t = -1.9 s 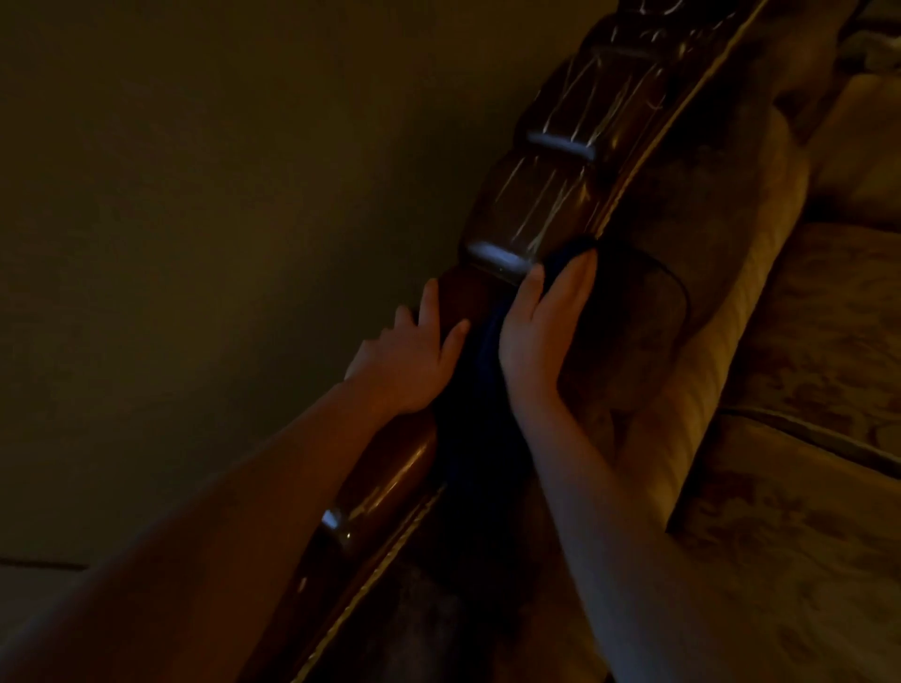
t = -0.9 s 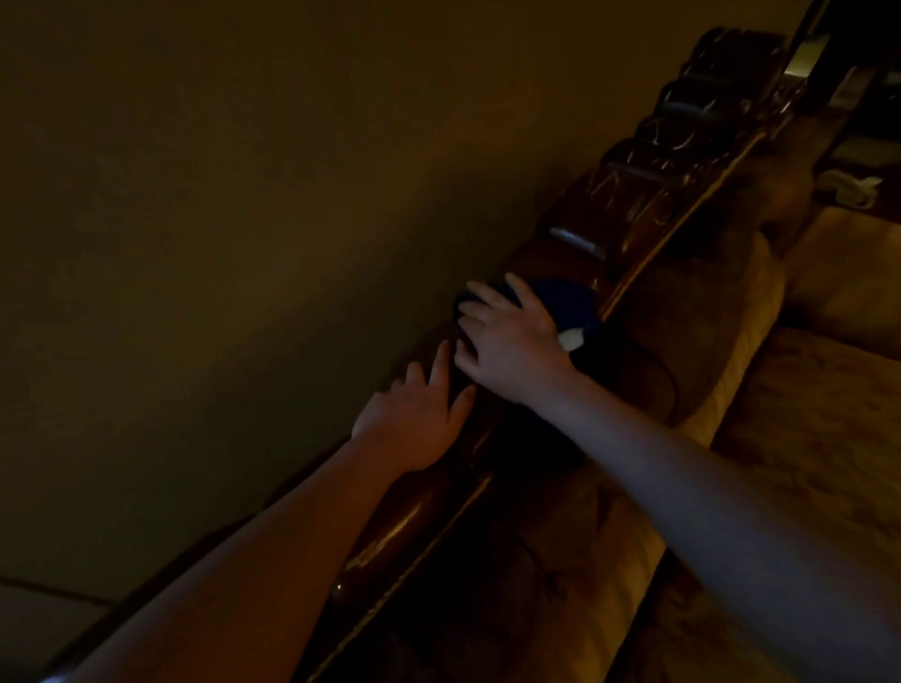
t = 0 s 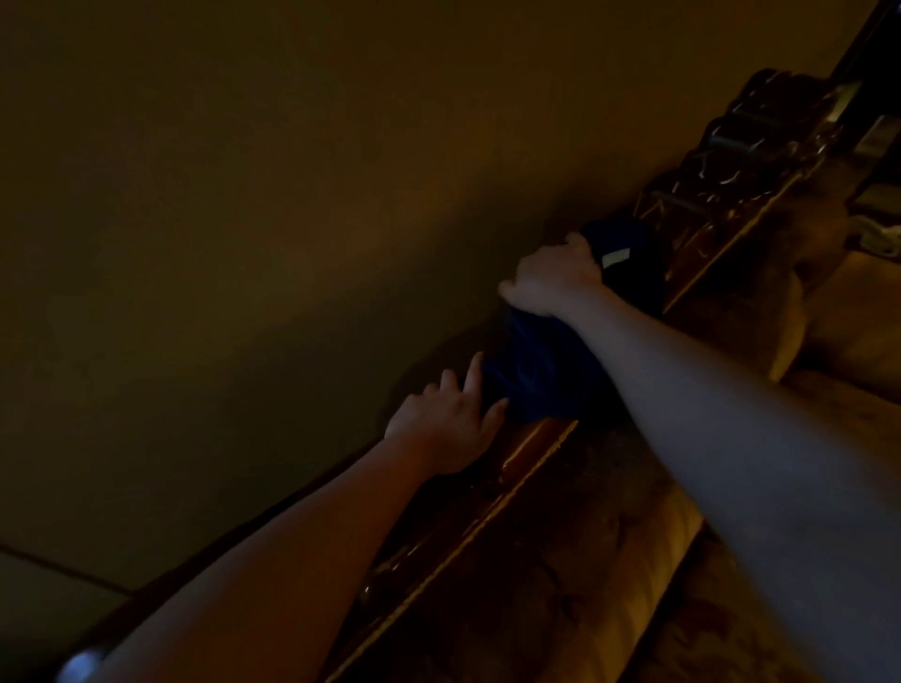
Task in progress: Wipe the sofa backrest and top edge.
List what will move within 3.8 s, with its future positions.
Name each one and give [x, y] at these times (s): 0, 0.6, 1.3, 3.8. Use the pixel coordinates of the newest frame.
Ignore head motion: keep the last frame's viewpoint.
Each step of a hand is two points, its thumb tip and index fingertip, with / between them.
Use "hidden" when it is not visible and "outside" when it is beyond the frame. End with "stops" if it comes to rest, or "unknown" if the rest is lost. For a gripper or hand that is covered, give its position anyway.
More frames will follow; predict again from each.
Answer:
dark blue cleaning cloth: [570, 335] [381, 503] outside outside
left hand: [506, 397]/[484, 350] [4, 615]/[18, 636] outside outside
right hand: [499, 274]/[537, 301] [229, 480]/[279, 517] outside outside

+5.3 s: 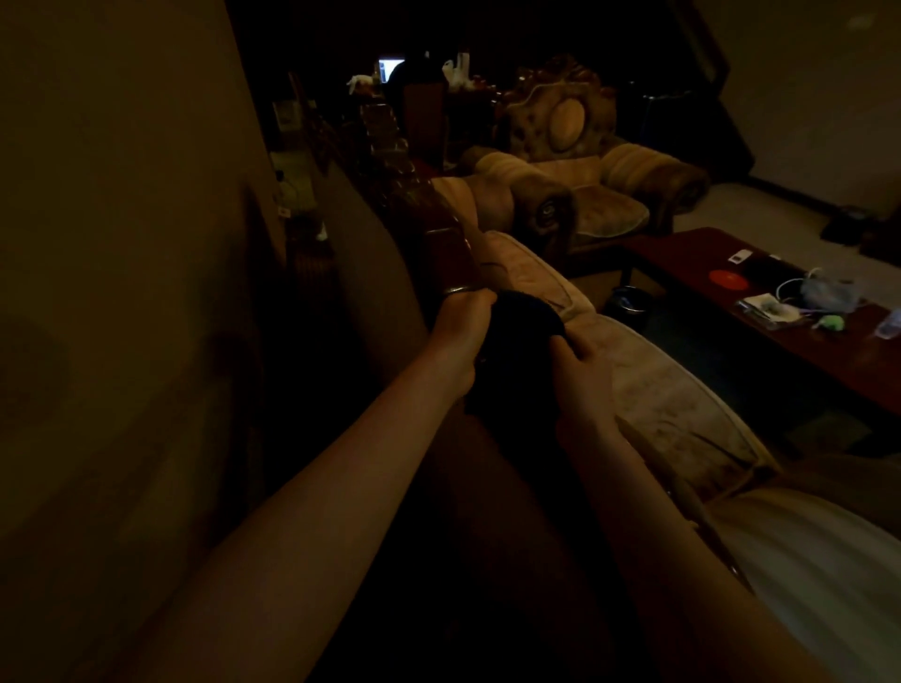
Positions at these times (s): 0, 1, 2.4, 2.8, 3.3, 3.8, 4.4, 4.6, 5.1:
dark blue cleaning cloth: [517, 359] [482, 264] [442, 228] [444, 208] [443, 199] [449, 207] [442, 208] [422, 182] [431, 187]
left hand: [493, 296]/[506, 299] [435, 180]/[436, 187] [438, 163]/[449, 173] [439, 168]/[447, 174] [434, 178]/[444, 187] [438, 180]/[434, 182] [442, 180]/[451, 188] stops
right hand: [548, 338]/[538, 330] [485, 245]/[478, 248] [437, 183]/[439, 186] [443, 195]/[449, 200] [441, 182]/[442, 203] [452, 183]/[457, 204] [439, 177]/[442, 198] [397, 194]/[419, 190] [414, 183]/[437, 188]

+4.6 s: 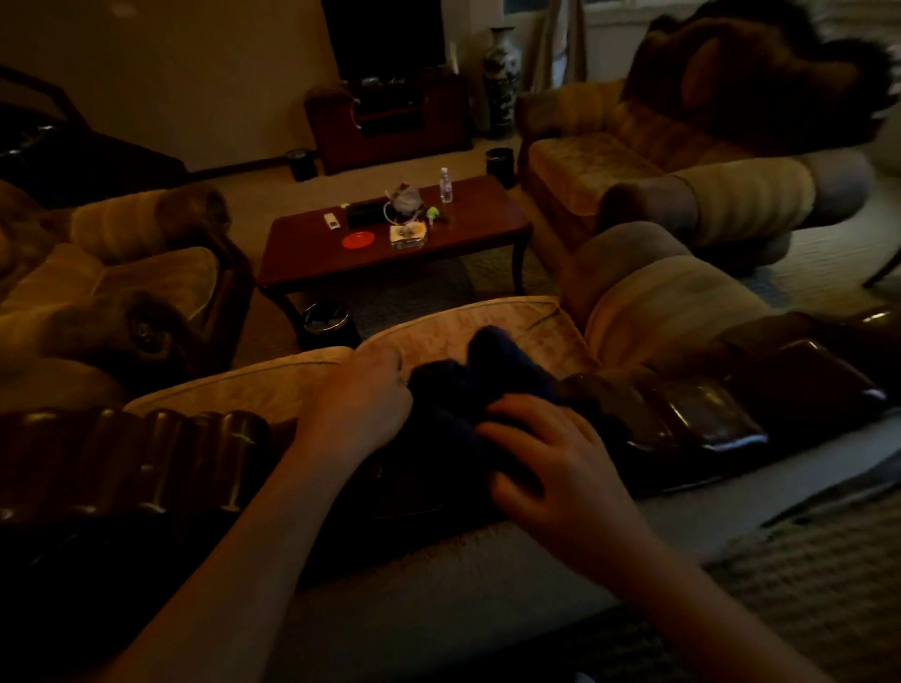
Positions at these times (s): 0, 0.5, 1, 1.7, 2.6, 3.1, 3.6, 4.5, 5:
dark blue cleaning cloth: [476, 397] [468, 389] [504, 411] [490, 432] [541, 423] [668, 469] [574, 516] [604, 530] [603, 531]
left hand: [390, 373]/[401, 368] [399, 370]/[408, 373] [404, 372]/[407, 376] [404, 371]/[409, 379] [401, 378]/[411, 383] [401, 378]/[410, 378] [620, 401]/[606, 383] [612, 400]/[603, 373] [613, 400]/[602, 372]
right hand: [484, 466]/[469, 414] [441, 422]/[444, 384] [430, 438]/[443, 394] [450, 463]/[457, 433] [587, 431]/[568, 402] [716, 469]/[729, 462] [566, 503]/[583, 475] [638, 507]/[638, 498] [636, 504]/[630, 497]

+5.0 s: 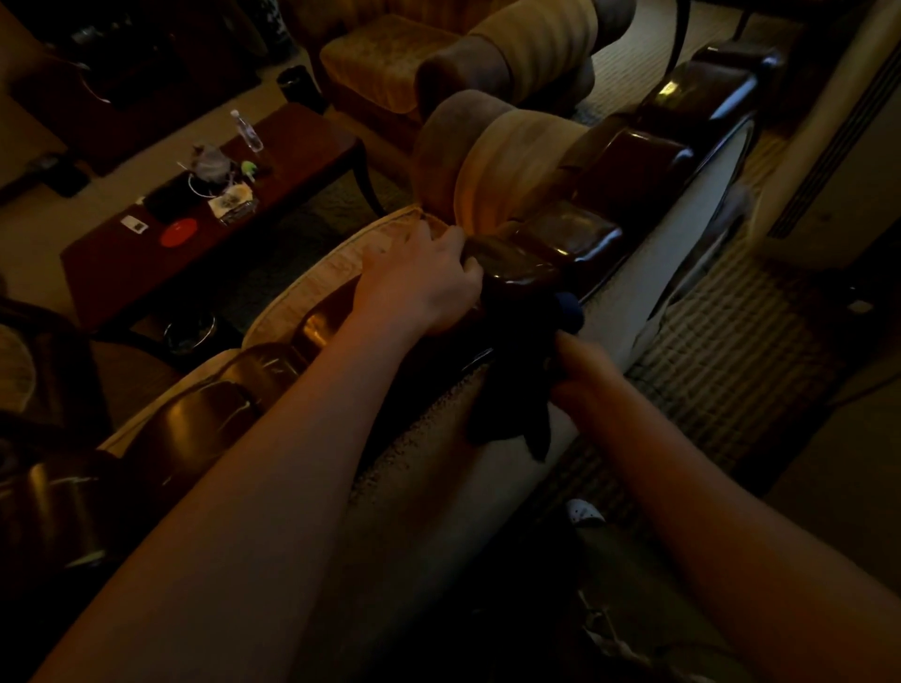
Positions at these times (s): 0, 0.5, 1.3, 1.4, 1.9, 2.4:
dark blue cleaning cloth: [524, 377] [573, 344] [488, 389] [516, 358] [495, 391] [616, 298]
left hand: [474, 252]/[458, 233] [472, 252]/[456, 230] [471, 247]/[457, 232] [472, 249]/[458, 231] [472, 256]/[453, 237] [547, 255]/[519, 227]
right hand: [539, 340]/[533, 338] [582, 318]/[577, 316] [497, 359]/[494, 334] [507, 346]/[506, 327] [503, 359]/[495, 339] [620, 270]/[614, 278]

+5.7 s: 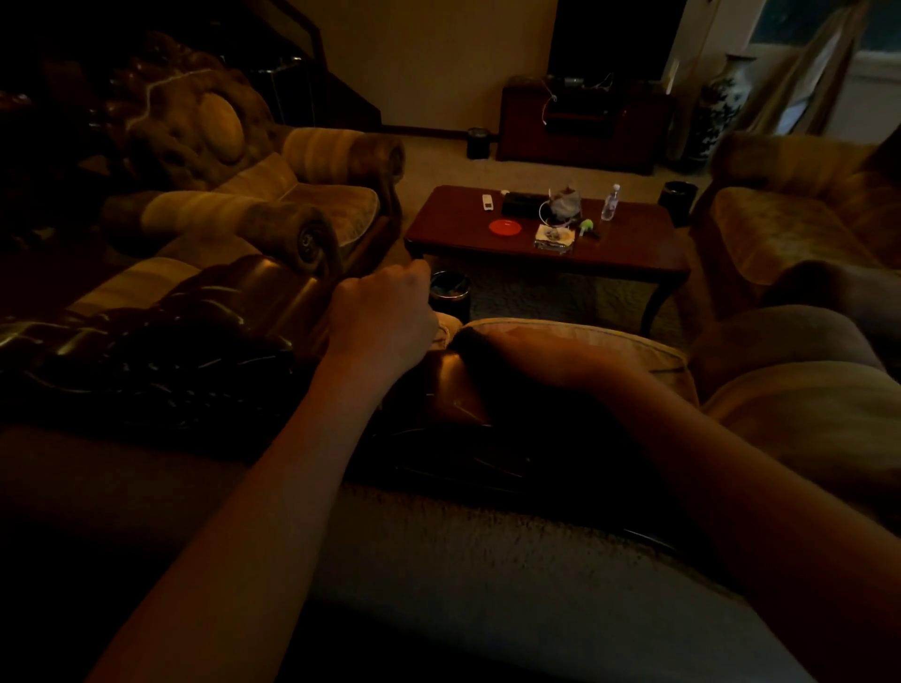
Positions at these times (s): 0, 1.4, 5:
dark blue cleaning cloth: [514, 387] [488, 381] [476, 398]
left hand: [416, 283]/[421, 274] [396, 283]/[410, 277] [411, 327]/[415, 335]
right hand: [457, 341]/[478, 359] [450, 326]/[457, 339] [428, 317]/[430, 320]

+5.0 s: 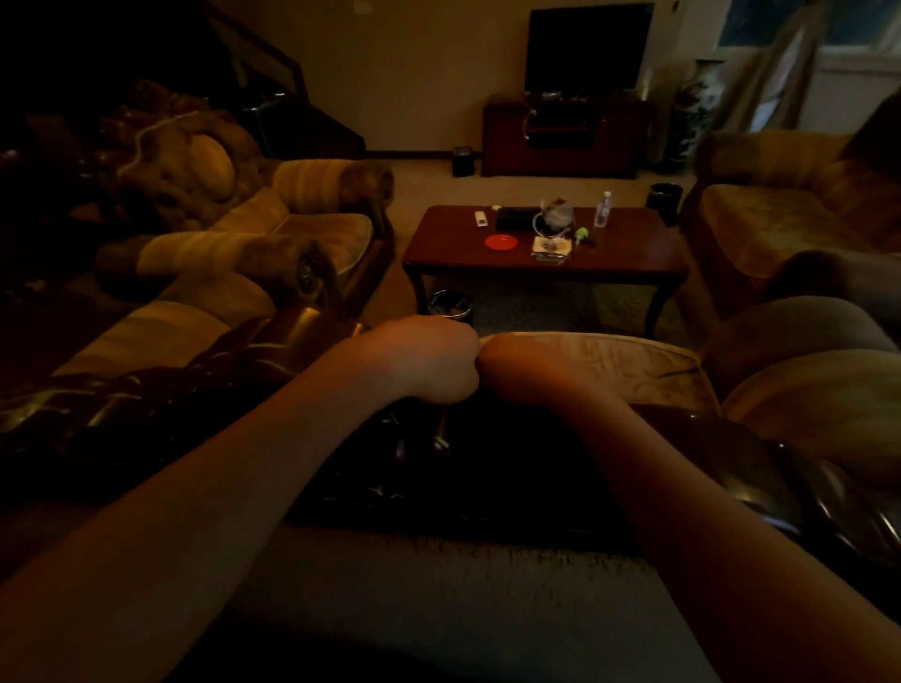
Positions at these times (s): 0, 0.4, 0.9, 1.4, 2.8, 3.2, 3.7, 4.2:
dark blue cleaning cloth: [528, 430] [578, 433] [494, 509] [435, 542] [380, 527] [443, 515] [633, 557] [522, 587]
left hand: [461, 364]/[462, 371] [462, 406]/[492, 362] [520, 387]/[550, 373] [519, 419]/[565, 395] stops
right hand: [471, 350]/[469, 351] [482, 354]/[493, 355] [483, 458]/[522, 434] [446, 493]/[488, 490] [433, 503]/[469, 507] [481, 491]/[521, 485] [756, 537]/[807, 549] [598, 547]/[635, 540]

